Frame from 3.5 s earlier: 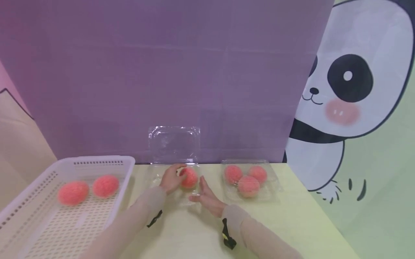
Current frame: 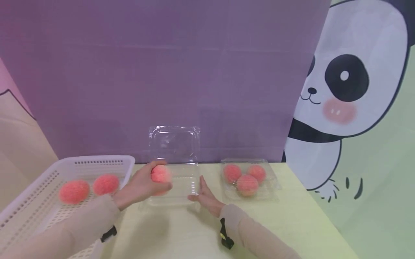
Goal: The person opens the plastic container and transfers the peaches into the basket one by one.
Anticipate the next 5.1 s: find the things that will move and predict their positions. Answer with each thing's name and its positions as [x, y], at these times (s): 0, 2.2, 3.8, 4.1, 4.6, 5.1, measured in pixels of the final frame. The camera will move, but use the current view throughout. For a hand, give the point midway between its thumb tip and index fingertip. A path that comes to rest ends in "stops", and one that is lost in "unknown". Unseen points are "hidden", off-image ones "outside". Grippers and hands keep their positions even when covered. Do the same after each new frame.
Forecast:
pink peach: [161, 178] hidden [57, 215] stops
right hand: [196, 185] [196, 186] [197, 186] [198, 187] [209, 198] [240, 201]

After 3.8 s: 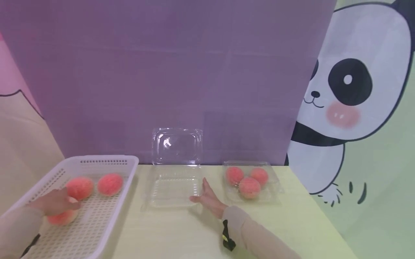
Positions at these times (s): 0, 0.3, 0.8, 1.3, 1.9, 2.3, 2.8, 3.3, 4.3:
clear plastic clamshell container: [252, 183] [252, 183] [252, 183] [252, 183] [252, 183] [252, 183] [250, 182] [247, 186] [242, 195]
left hand: [81, 198] [112, 200] [165, 213] [194, 221] [223, 193] [230, 178] [236, 186] [230, 191] [224, 202]
right hand: [199, 187] [200, 188] [211, 199] [241, 203] [270, 197] [277, 184] [272, 181] [269, 184] [266, 195]

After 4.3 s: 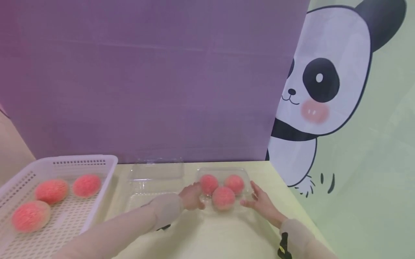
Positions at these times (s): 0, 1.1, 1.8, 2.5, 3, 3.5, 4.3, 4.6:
left hand: [206, 198] [212, 194] [217, 193] [219, 192] [221, 192] [240, 196] [245, 191] [245, 190]

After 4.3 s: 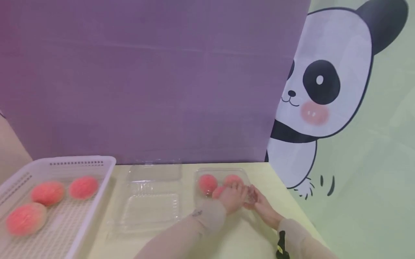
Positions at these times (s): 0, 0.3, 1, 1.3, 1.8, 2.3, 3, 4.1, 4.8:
left hand: [245, 193] [245, 192] [240, 187] [244, 187] [205, 182] [207, 167] [196, 161] [210, 172] [216, 186]

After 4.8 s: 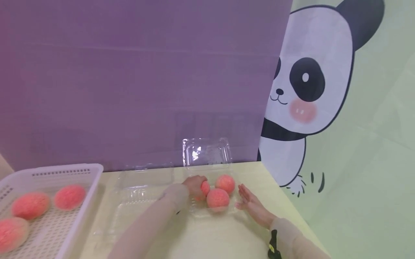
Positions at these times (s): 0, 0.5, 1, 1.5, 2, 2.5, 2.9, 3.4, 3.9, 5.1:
pink peach: [202, 188] [202, 186] [198, 181] [185, 187] [162, 188] [127, 186] [94, 178] [66, 189] [62, 205] hidden
left hand: [209, 188] [207, 189] [204, 184] [191, 189] [169, 188] [136, 184] [106, 176] [72, 203] [79, 202] unknown

